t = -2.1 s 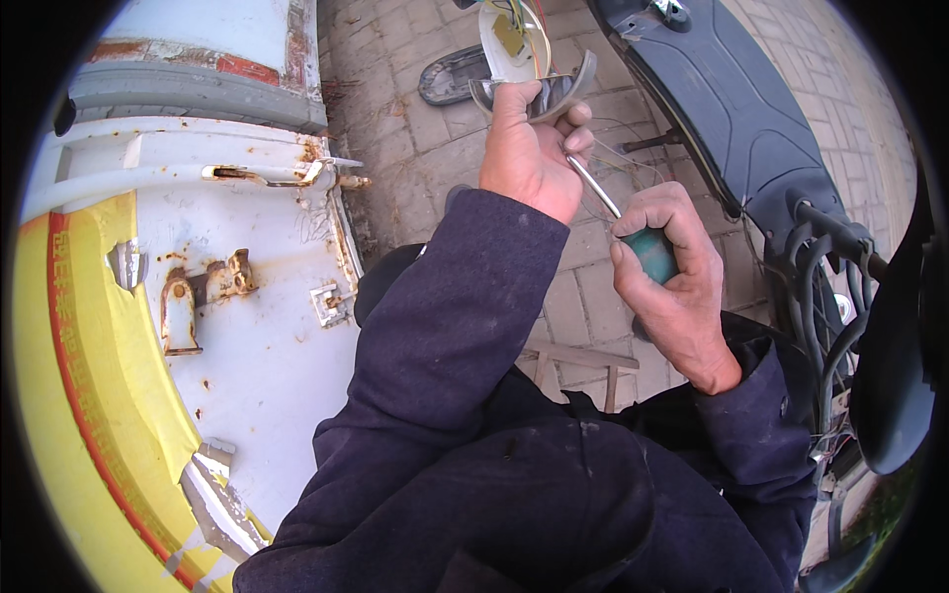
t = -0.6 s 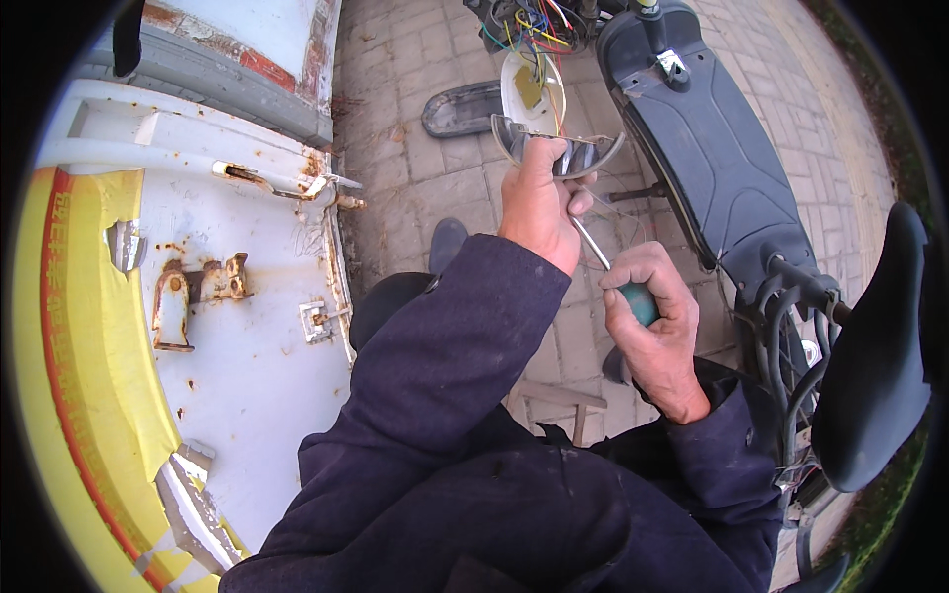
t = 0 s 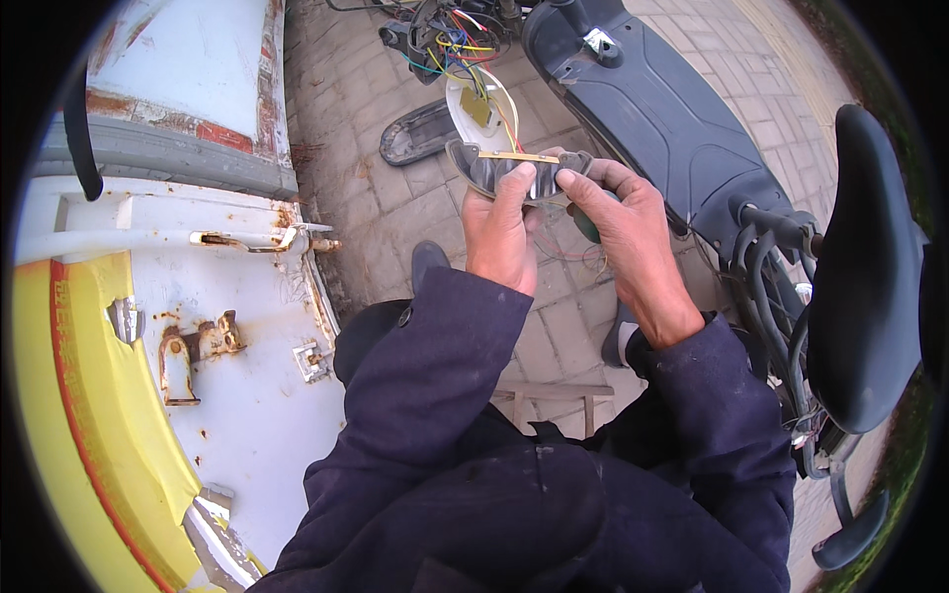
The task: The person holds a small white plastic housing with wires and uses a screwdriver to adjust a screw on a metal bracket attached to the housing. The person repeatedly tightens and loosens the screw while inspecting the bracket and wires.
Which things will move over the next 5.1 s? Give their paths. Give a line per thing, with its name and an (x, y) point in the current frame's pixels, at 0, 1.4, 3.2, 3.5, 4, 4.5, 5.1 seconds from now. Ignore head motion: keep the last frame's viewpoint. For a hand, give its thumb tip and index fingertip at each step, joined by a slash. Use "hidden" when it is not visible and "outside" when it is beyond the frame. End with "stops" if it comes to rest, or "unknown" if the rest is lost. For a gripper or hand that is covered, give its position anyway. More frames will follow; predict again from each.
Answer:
green-handled screwdriver: (586, 224) (644, 184) hidden hidden hidden hidden hidden
white oval plastic housing with wires: (482, 108) (509, 113) (540, 114) (538, 114) (561, 122) (569, 122) (580, 128)
curved chrome reflector bracket with LED strip: (522, 173) (587, 171) (599, 152) (593, 161) (610, 156) (614, 151) (614, 147)
left hand: (527, 161)/(529, 146) (478, 121)/(495, 117) (536, 145)/(534, 136) (539, 140)/(543, 140) (557, 153)/(557, 141) (558, 157)/(553, 144) (567, 163)/(568, 154)
right hand: (567, 177)/(564, 174) (623, 139)/(609, 144) (625, 109)/(613, 103) (623, 121)/(614, 115) (631, 113)/(626, 110) (640, 113)/(642, 109) (638, 105)/(641, 108)

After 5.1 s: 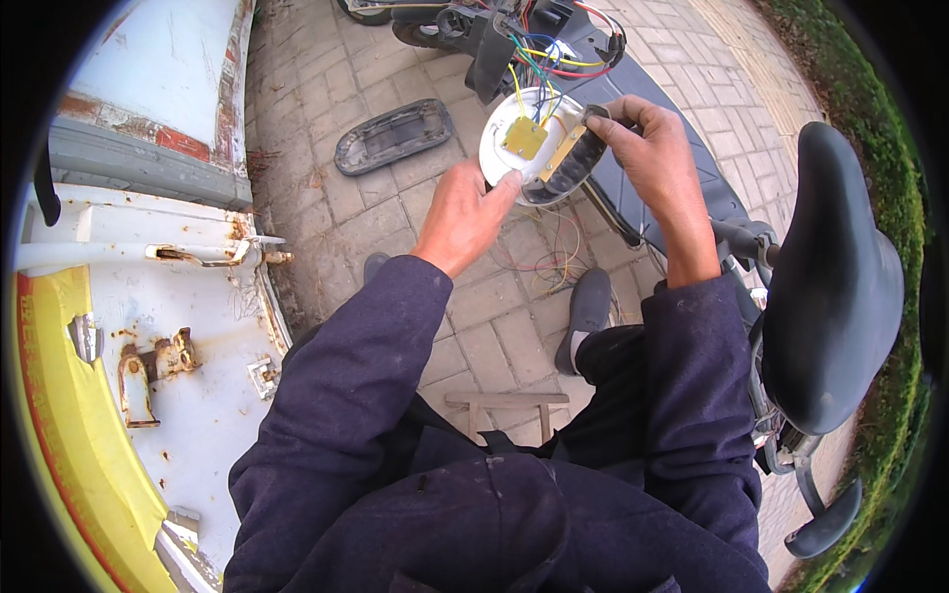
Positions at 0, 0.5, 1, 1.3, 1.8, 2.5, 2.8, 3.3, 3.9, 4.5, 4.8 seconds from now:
white oval plastic housing with wires: (534, 142) (533, 145) (532, 145) (535, 142) (536, 143) (529, 144) (522, 141) (512, 129) (524, 136) (518, 135) (504, 144)
curved chrome reflector bracket with LED strip: (568, 162) (567, 166) (566, 168) (568, 163) (568, 163) (555, 162) (557, 160) (564, 173) (563, 171) (564, 173) (555, 179)
left hand: (520, 178)/(521, 168) (515, 180)/(516, 171) (513, 177)/(511, 170) (515, 170)/(514, 172) (517, 171)/(515, 174) (511, 156)/(518, 151) (497, 146)/(512, 155) (490, 139)/(502, 143) (502, 146)/(517, 147) (526, 163)/(522, 143) (527, 175)/(521, 153)
right hand: (595, 119)/(597, 122) (593, 122)/(598, 129) (592, 126)/(589, 124) (593, 123)/(591, 121) (595, 123)/(592, 122) (587, 126)/(582, 117) (593, 126)/(586, 120) (593, 129)/(590, 125) (591, 131)/(594, 128) (587, 135)/(590, 124) (578, 139)/(581, 130)

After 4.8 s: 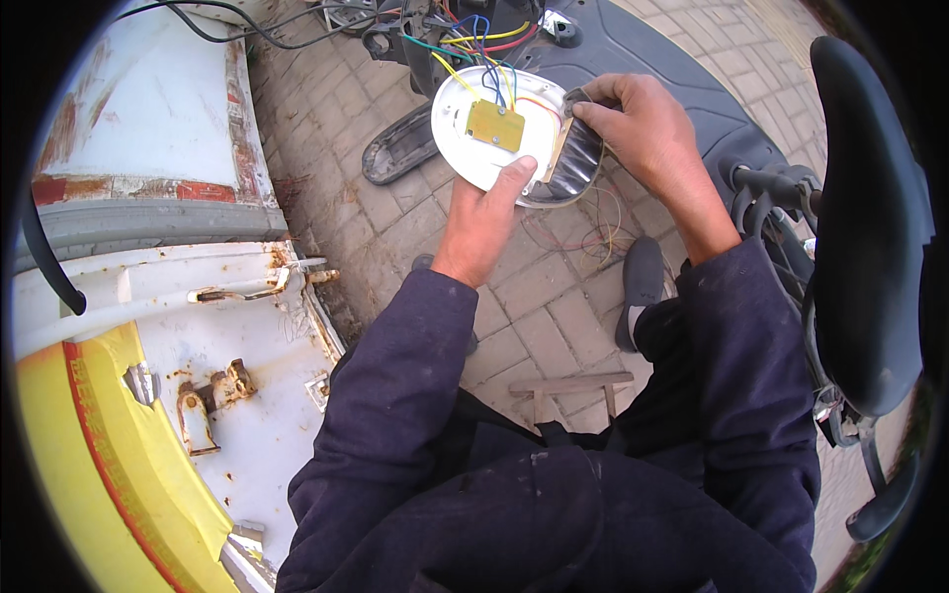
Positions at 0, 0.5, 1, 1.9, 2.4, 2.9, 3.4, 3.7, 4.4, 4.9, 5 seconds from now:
green-handled screwdriver: hidden hidden hidden hidden hidden hidden hidden hidden (617, 124) (637, 113) (634, 113)
curved chrome reflector bracket with LED strip: (571, 154) (571, 149) (572, 155) (613, 126) (587, 143) (584, 139) (579, 145) (580, 145) (567, 130) (596, 107) (591, 114)
left hand: (534, 157)/(527, 135) (528, 159)/(522, 135) (523, 152)/(523, 130) (496, 154)/(502, 141) (510, 155)/(512, 129) (524, 164)/(520, 122) (525, 166)/(521, 123) (525, 162)/(530, 133) (505, 148)/(517, 157) (509, 148)/(519, 148) (508, 145)/(518, 147)
right hand: (583, 108)/(587, 97) (582, 99)/(591, 92) (582, 102)/(590, 96) (625, 76)/(624, 75) (590, 90)/(593, 83) (592, 87)/(596, 80) (586, 97)/(594, 88) (588, 96)/(595, 88) (584, 92)/(590, 97) (596, 75)/(596, 82) (593, 76)/(591, 82)

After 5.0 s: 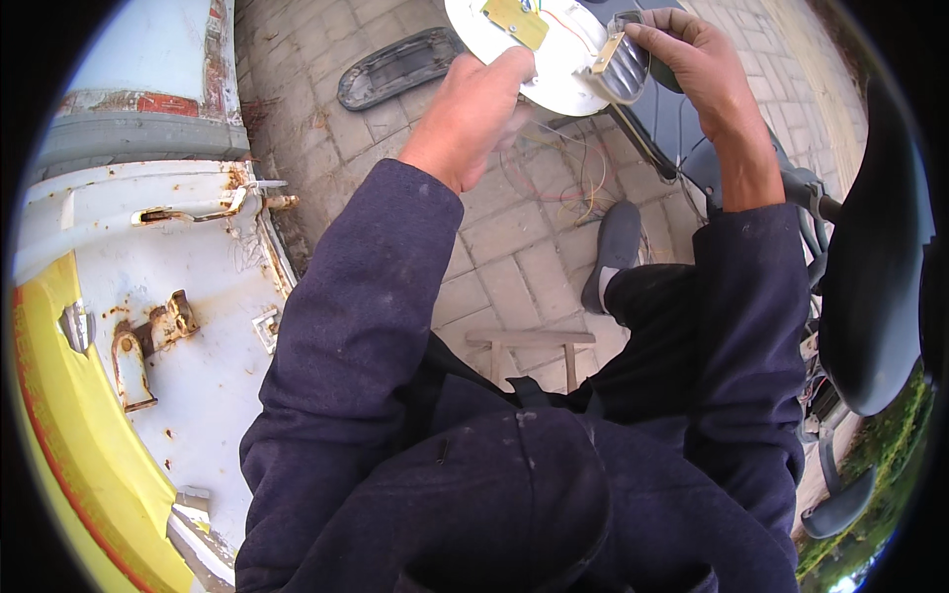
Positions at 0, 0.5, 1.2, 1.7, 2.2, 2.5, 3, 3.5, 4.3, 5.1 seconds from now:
green-handled screwdriver: (666, 73) hidden hidden hidden hidden hidden (648, 81) (648, 80) hidden hidden
white oval plastic housing with wires: (534, 43) (530, 32) (534, 38) (529, 51) (520, 42) (510, 42) (520, 29) (514, 23) (519, 27) (504, 35)
curved chrome reflector bracket with LED strip: (620, 62) (625, 72) (606, 75) (575, 83) (563, 66) (564, 67) (652, 34) (667, 49) (641, 65) (630, 64)
left hand: (535, 65)/(543, 72) (535, 57)/(552, 54) (543, 65)/(561, 75) (544, 61)/(545, 72) (514, 79)/(539, 69) (504, 74)/(528, 70) (519, 53)/(552, 43) (515, 38)/(540, 40) (527, 62)/(551, 48) (510, 67)/(525, 63)
right hand: (632, 26)/(627, 32) (638, 27)/(635, 25) (623, 36)/(626, 37) (600, 43)/(603, 42) (605, 27)/(602, 20) (608, 22)/(609, 18) (626, 27)/(613, 28) (646, 22)/(625, 14) (637, 16)/(633, 10) (639, 21)/(635, 22)

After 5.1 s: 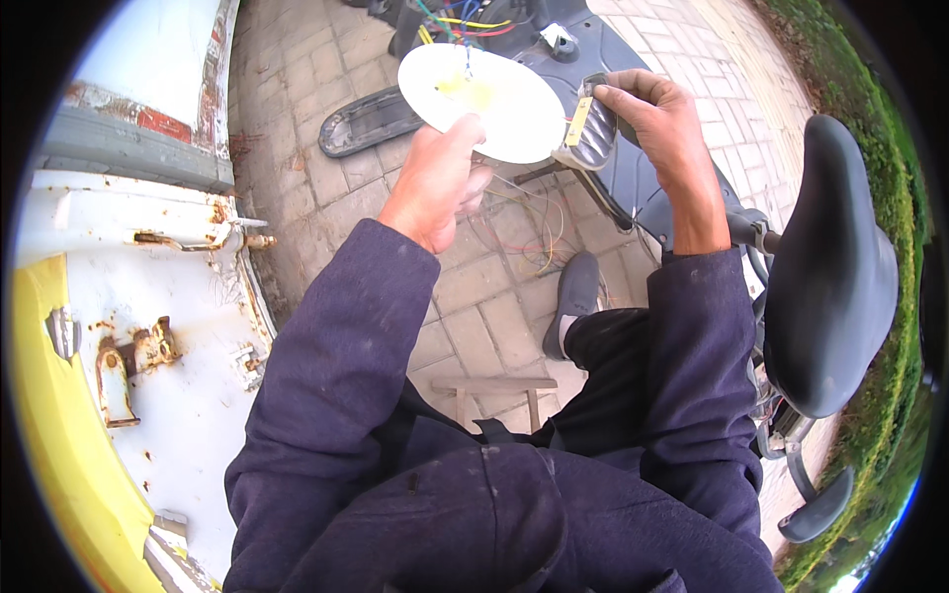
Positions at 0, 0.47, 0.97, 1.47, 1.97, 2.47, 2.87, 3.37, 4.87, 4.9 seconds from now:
green-handled screwdriver: hidden (611, 131) (595, 151) (591, 175) (574, 183) (552, 183) (532, 184) (532, 180) (499, 187) (499, 186)
white oval plastic housing with wires: (482, 102) (479, 101) (470, 102) (476, 107) (453, 113) (460, 92) (415, 101) (379, 89) (403, 85) (406, 84)
curved chrome reflector bracket with LED strip: (590, 127) (567, 76) (570, 88) (553, 123) (529, 147) (519, 126) (472, 140) (441, 86) (435, 108) (441, 109)
left hand: (484, 133)/(498, 128) (481, 128)/(491, 125) (469, 125)/(471, 128) (431, 135)/(410, 125) (535, 194)/(541, 135) (530, 153)/(503, 120) (496, 127)/(492, 128) (419, 72)/(446, 76) (450, 83)/(464, 94) (458, 84)/(470, 95)
right hand: (601, 87)/(598, 87) (590, 84)/(581, 90) (574, 105)/(562, 106) (564, 137)/(554, 139) (542, 140)/(540, 146) (566, 109)/(569, 115) (524, 133)/(529, 137) (501, 169)/(507, 166) (466, 191)/(474, 187) (468, 190)/(477, 188)

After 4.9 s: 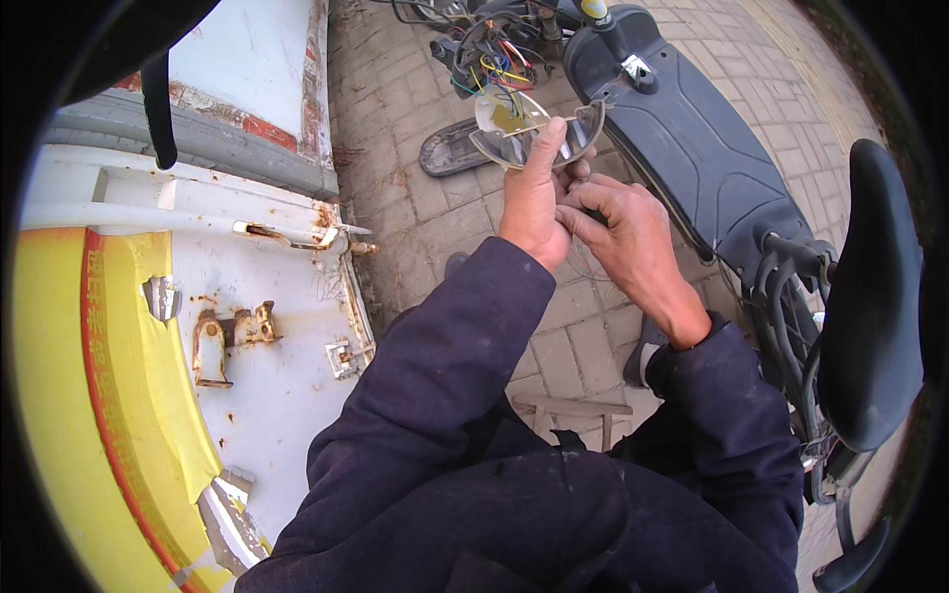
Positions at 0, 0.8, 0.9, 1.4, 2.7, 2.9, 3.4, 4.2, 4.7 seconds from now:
green-handled screwdriver: (590, 215) (604, 204) (616, 194) (658, 144) (655, 159) (654, 163) (655, 168) (645, 173) (645, 179)
white oval plastic housing with wires: (507, 119) (496, 115) (495, 113) (520, 126) (526, 125) (529, 126) (528, 128) (525, 130) (520, 135)
curved chrome reflector bracket with LED strip: (538, 142) (521, 141) (522, 139) (559, 154) (570, 157) (573, 159) (575, 162) (570, 168) (569, 173)
left hand: (553, 122)/(563, 130) (538, 120)/(543, 121) (542, 123)/(544, 119) (589, 147)/(582, 143) (607, 157)/(600, 146) (610, 163)/(603, 147) (611, 170)/(603, 145) (609, 172)/(600, 148) (603, 175)/(599, 161)
right hand: (563, 217)/(571, 215) (580, 197)/(576, 186) (590, 187)/(586, 177) (638, 150)/(632, 137) (634, 169)/(636, 159) (634, 169)/(638, 161) (633, 167)/(635, 160) (625, 167)/(626, 162) (625, 175)/(626, 161)

